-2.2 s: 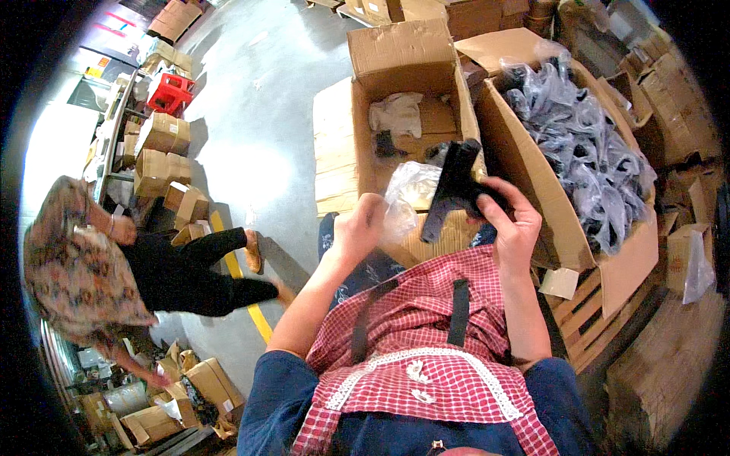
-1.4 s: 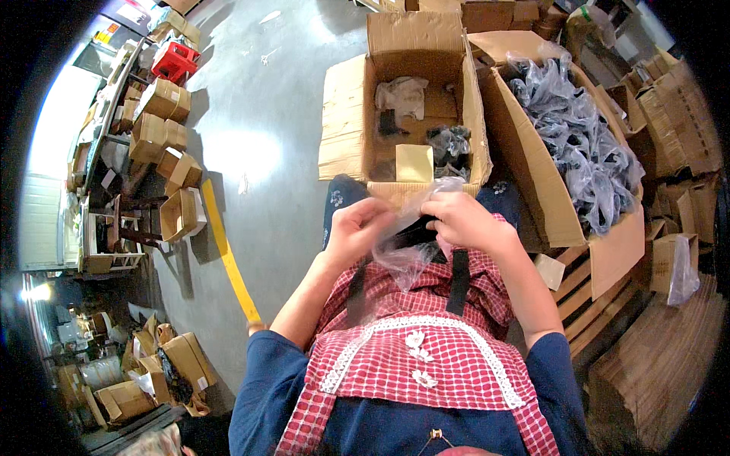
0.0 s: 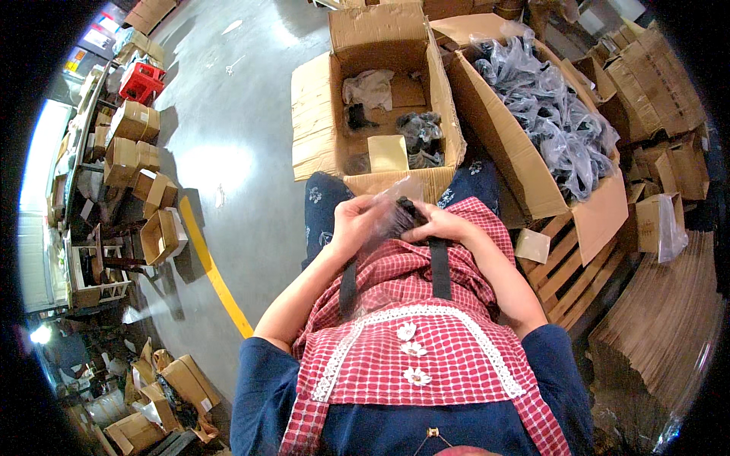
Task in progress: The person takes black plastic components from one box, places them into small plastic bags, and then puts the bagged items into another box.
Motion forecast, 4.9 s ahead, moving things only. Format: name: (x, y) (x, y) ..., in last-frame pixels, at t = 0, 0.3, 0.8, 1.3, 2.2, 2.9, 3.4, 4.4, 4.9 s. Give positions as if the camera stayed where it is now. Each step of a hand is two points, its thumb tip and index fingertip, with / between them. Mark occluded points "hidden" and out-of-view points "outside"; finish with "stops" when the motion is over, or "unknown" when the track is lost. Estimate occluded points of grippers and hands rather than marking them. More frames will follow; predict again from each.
black plastic component: (399, 219) (411, 194) (545, 147) (564, 79) hidden hidden hidden hidden hidden
small clear plastic bag: (388, 213) (401, 188) (544, 149) (564, 77) hidden hidden hidden hidden hidden
bagged black component: hidden hidden hidden hidden (511, 63) (499, 72) (502, 73) (502, 73) hidden
left hand: (386, 206)/(391, 205) (395, 175)/(400, 171) (345, 195)/(353, 194) (341, 204)/(347, 203) (340, 201)/(344, 199) (340, 203)/(346, 201) (346, 201)/(349, 200) (337, 201)/(329, 187) (355, 176)/(351, 169)
right hand: (407, 241)/(395, 206) (413, 206)/(407, 183) (557, 145)/(559, 130) (579, 88)/(576, 76) (513, 43)/(508, 33) (513, 54)/(504, 48) (521, 115)/(516, 109) (518, 118)/(511, 101) (536, 117)/(533, 113)

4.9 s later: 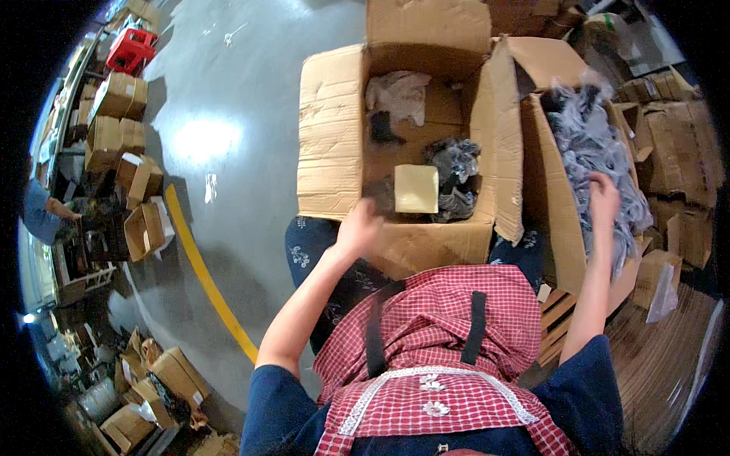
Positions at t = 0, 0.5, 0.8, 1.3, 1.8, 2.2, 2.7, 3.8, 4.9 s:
sticker sheet with yellow backing: (416, 189) (416, 189) (417, 183) (404, 198) (424, 200) (446, 150) (447, 109) stops
small clear plastic bag: hidden hidden hidden hidden hidden hidden (385, 158) (432, 71) (420, 83)
left hand: (376, 217)/(369, 204) (355, 157)/(355, 153) (350, 154)/(346, 147) (346, 152)/(340, 145) (360, 155)/(355, 144) (353, 152)/(348, 142) (352, 154)/(348, 145) (344, 144)/(341, 140) (346, 149)/(341, 141)
right hand: (588, 183)/(585, 176) (414, 191)/(407, 167) (435, 150)/(433, 130) (371, 205)/(370, 196) (419, 183)/(409, 163) (448, 150)/(443, 123) (392, 166)/(392, 161) (425, 128)/(428, 117) (373, 158)/(370, 144)

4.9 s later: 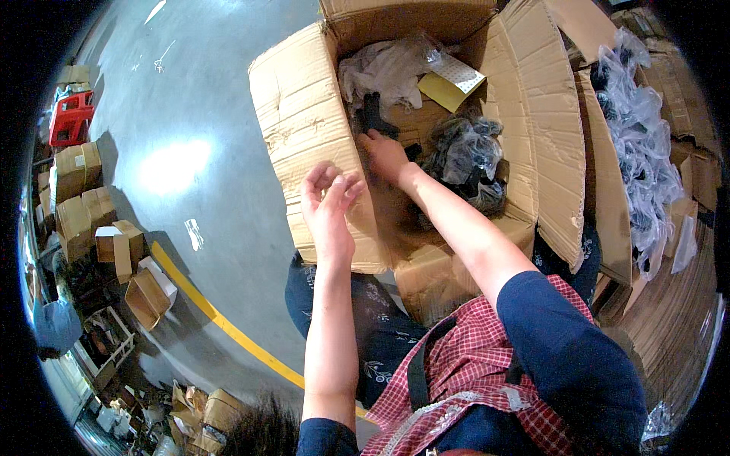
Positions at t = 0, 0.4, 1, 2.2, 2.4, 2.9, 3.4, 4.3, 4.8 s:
sticker sheet with yellow backing: (452, 83) (452, 83) (452, 83) (452, 83) (452, 83) (452, 83) (452, 83) (462, 230) (472, 327)
stack of black plastic components: hidden (406, 155) (410, 148) (472, 213) (473, 210) (479, 207) (438, 175) (370, 197) (376, 322)
left hand: (339, 176)/(328, 164) (357, 178)/(355, 165) (367, 174)/(366, 166) (468, 229)/(446, 237) (465, 220)/(452, 234) (471, 225)/(466, 226) (448, 209)/(439, 218) (396, 222)/(409, 204) (424, 339)/(422, 309)
right hand: (368, 156)/(360, 140) (420, 148)/(415, 138) (430, 139)/(423, 128) (483, 243)/(486, 191) (481, 245)/(481, 184) (478, 210)/(476, 187) (455, 147)/(437, 147) (502, 290)/(496, 263) (487, 345)/(498, 319)

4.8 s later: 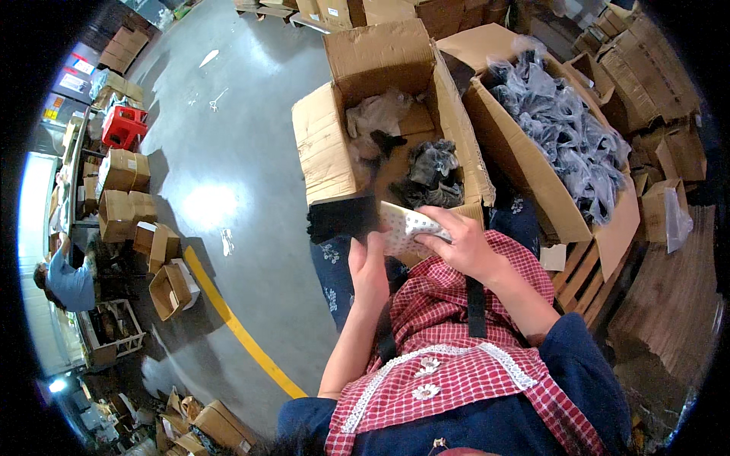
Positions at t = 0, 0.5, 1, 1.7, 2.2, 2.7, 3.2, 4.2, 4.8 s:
sticker sheet with yellow backing: (411, 229) (429, 273) (431, 281) (441, 297) (453, 318) (455, 322) (457, 322) (455, 313) (442, 307)
stack of black plastic components: (344, 218) (364, 228) (367, 236) (385, 241) (405, 254) (414, 256) (421, 265) (412, 253) (411, 249)
left hand: (376, 234)/(375, 217) (394, 257)/(396, 244) (398, 263)/(398, 256) (412, 268)/(413, 266) (435, 290)/(420, 291) (437, 294)/(430, 295) (440, 293)/(429, 297) (430, 289)/(425, 290) (426, 282)/(424, 281)
right hand: (422, 239)/(422, 211) (433, 255)/(428, 245) (446, 259)/(450, 252) (465, 285)/(462, 278) (446, 262)/(452, 251) (443, 263)/(460, 253) (450, 273)/(439, 251) (460, 288)/(463, 273) (460, 292)/(456, 282)

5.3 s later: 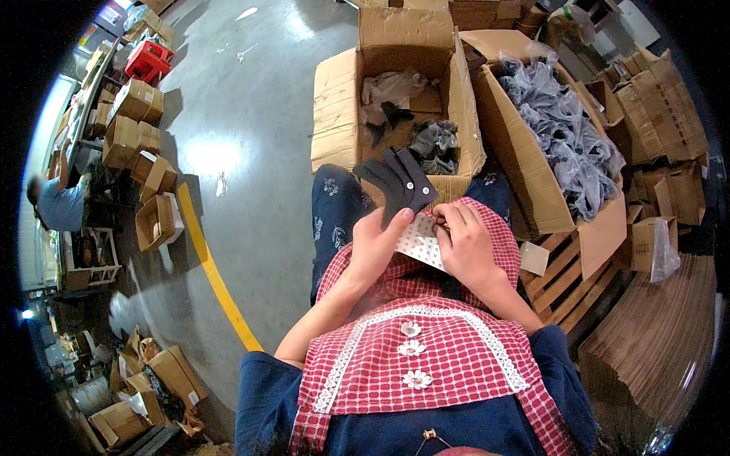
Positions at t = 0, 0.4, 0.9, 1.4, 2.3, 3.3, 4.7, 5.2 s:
sticker sheet with yellow backing: (421, 242) (419, 241) (421, 241) (420, 242) (437, 273) (444, 279) (382, 176) (392, 161)
stack of black plastic components: (396, 182) (396, 182) (395, 181) (397, 183) (433, 218) (440, 233) (381, 137) (391, 127)
left hand: (408, 213)/(404, 219) (406, 214)/(407, 217) (404, 212)/(410, 217) (409, 216)/(409, 224) (433, 245)/(419, 239) (435, 252)/(426, 248) (365, 146)/(369, 149) (377, 133)/(379, 135)
right hand: (443, 229)/(440, 217) (442, 233)/(437, 222) (444, 228)/(441, 215) (437, 234)/(438, 226) (446, 189)/(457, 182) (453, 218)/(451, 207) (432, 233)/(435, 239) (417, 225)/(422, 228)

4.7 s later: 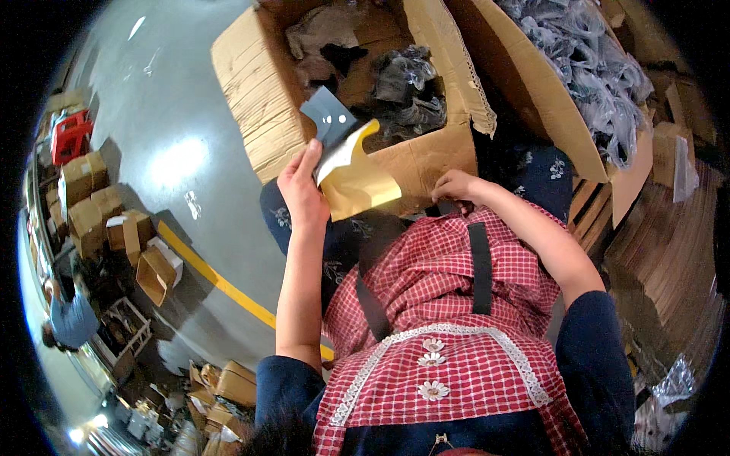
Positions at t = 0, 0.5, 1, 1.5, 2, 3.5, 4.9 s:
sticker sheet with yellow backing: (351, 173) (354, 150) (354, 149) (345, 150) (334, 168) (393, 253) (474, 296)
stack of black plastic components: (330, 119) (338, 92) (341, 91) (332, 96) (306, 103) (410, 202) hidden
black plastic component: hidden hidden hidden hidden hidden (408, 290) (451, 322)
left hand: (313, 145)/(320, 141) (322, 112)/(327, 110) (323, 108)/(332, 109) (317, 112)/(316, 109) (293, 123)/(302, 128) (379, 241)/(385, 228) (450, 266)/(447, 259)
right hand: (434, 198)/(440, 200) (412, 175)/(419, 175) (414, 178)/(419, 178) (421, 183)/(426, 184) (402, 221)/(405, 221) (425, 330)/(419, 332) (462, 301)/(451, 286)

